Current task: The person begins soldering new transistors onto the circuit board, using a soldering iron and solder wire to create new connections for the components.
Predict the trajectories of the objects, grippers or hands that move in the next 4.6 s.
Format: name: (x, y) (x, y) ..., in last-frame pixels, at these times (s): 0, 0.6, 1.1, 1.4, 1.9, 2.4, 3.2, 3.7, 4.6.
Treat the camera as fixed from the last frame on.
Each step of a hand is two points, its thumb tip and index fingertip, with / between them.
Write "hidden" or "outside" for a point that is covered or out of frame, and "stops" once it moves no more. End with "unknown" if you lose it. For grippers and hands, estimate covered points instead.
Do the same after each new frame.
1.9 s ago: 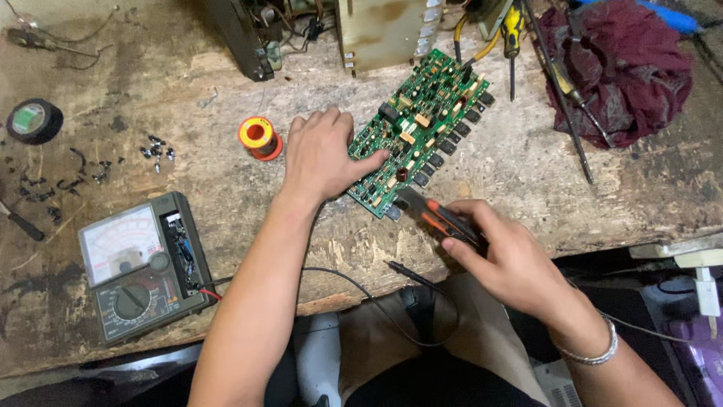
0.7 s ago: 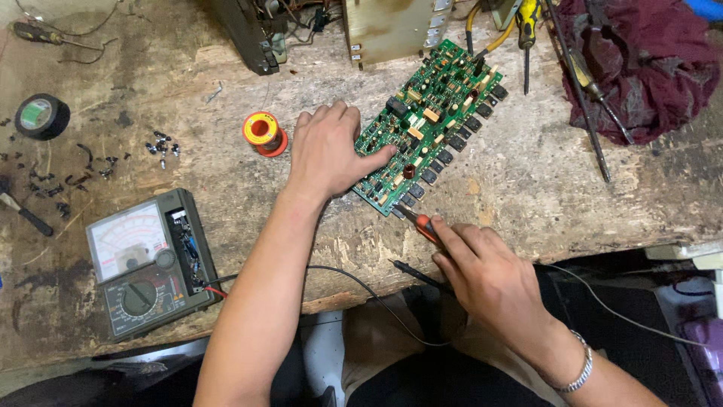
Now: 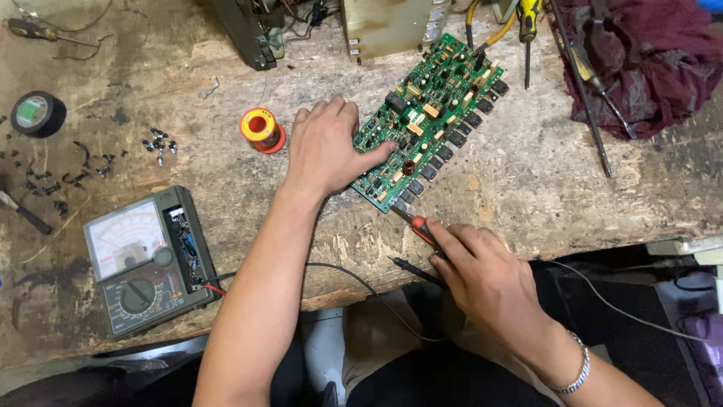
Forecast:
orange and black utility knife: (428, 233) (431, 228) (439, 221) (444, 223) (449, 216) (452, 212) (459, 213) (446, 216) (456, 205)
left hand: (396, 143)/(356, 117) (396, 144)/(356, 120) (396, 150)/(354, 138) (395, 151)/(354, 141) (390, 149)/(351, 139) (392, 147)/(350, 137) stops
right hand: (434, 261)/(429, 222) (437, 255)/(432, 216) (438, 249)/(434, 218) (441, 247)/(435, 215) (441, 245)/(436, 213) (440, 247)/(433, 211) (451, 240)/(447, 205) stops

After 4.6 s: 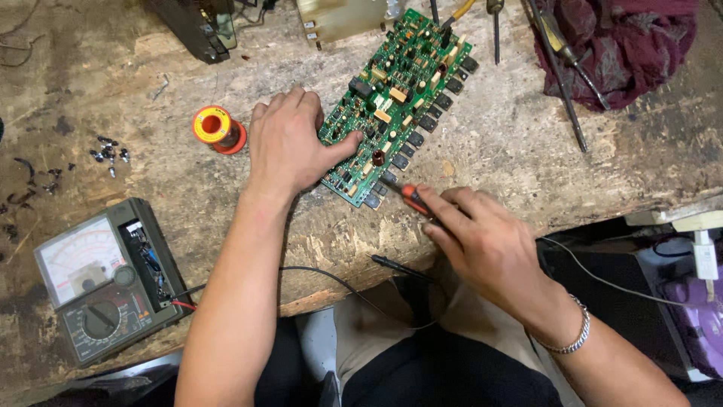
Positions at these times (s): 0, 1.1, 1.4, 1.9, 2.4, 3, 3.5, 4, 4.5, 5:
orange and black utility knife: (420, 202) (544, 27) (529, 21) (534, 18) (530, 16) (507, 48) (507, 57) stops
green circuit board: (393, 106) (393, 106) (393, 106) (393, 106) (393, 106) (404, 98) (366, 108) (368, 114) (368, 110) (376, 116)
left hand: (359, 134)/(317, 126) (361, 136)/(316, 130) (366, 133)/(319, 126) (351, 144)/(301, 99) unknown
right hand: (421, 229)/(415, 195) (526, 91)/(549, 46) (524, 90)/(536, 53) (540, 78)/(550, 54) (514, 97)/(529, 57) (520, 101)/(527, 75) (497, 82)/(497, 67) (574, 55)/(572, 46) outside outside/(622, 103)

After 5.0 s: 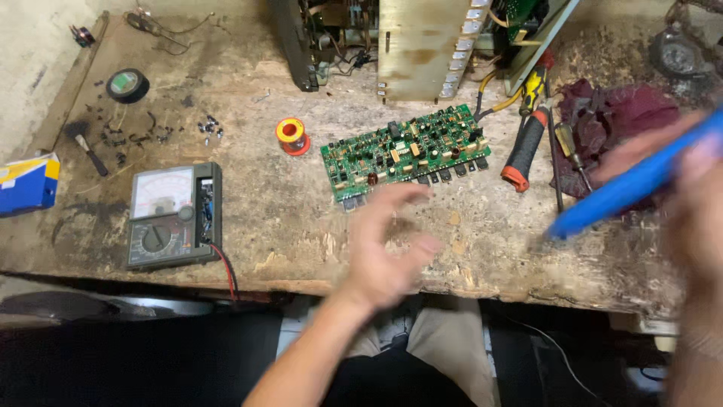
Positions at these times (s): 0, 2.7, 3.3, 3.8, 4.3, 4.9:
blue desoldering pump: (661, 167) (271, 141) (278, 119) stops
black multimeter probe: hidden hidden hidden hidden (484, 299) (399, 312)
red multimeter probe: hidden hidden hidden (314, 322) (474, 285) (467, 267)
left hand: (435, 237)/(429, 188) (303, 139)/(280, 126) (246, 208)/(199, 185) (298, 312)/(318, 313) (231, 304)/(258, 278) (401, 237)/(409, 231)

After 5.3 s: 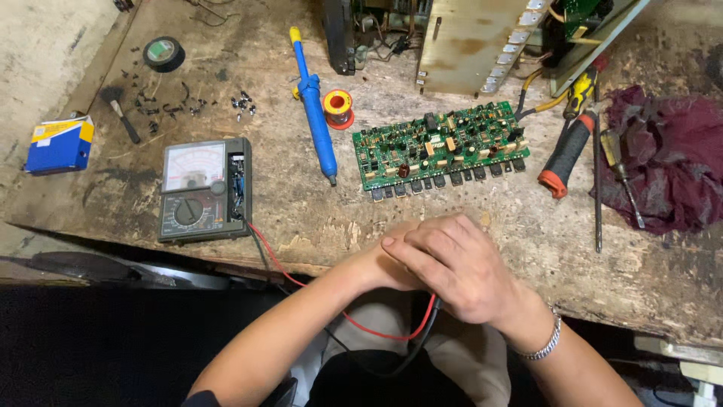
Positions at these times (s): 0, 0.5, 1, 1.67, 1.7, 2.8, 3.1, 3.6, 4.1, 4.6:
black multimeter probe: (438, 298) (479, 199) (460, 193) (456, 194) stops
red multimeter probe: (427, 220) (318, 145) (379, 188) (390, 206) stops
left hand: (468, 234)/(473, 204) (302, 171)/(319, 129) (394, 186)/(388, 172) (405, 200)/(407, 193) stops
right hand: (409, 271)/(388, 247) (469, 203)/(465, 182) (440, 186)/(444, 175) (437, 186)/(439, 180) (436, 186)/(438, 181) (430, 191)/(430, 187) stops

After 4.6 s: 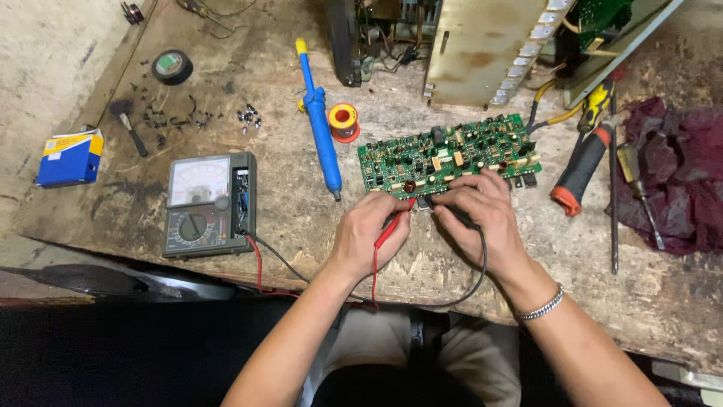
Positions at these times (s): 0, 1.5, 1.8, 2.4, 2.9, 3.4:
black multimeter probe: (458, 214) (467, 212) (480, 213) (481, 211) (478, 210) (473, 214)
red multimeter probe: (393, 224) (404, 223) (408, 224) (417, 223) stops
left hand: (406, 215)/(408, 212) (415, 221)/(418, 209) (419, 224)/(423, 209) (429, 229)/(432, 207) stops
right hand: (435, 210)/(435, 204) (447, 206)/(449, 202) (460, 198)/(460, 197) (461, 200)/(461, 198) (455, 200)/(456, 198) (455, 205)/(455, 204)

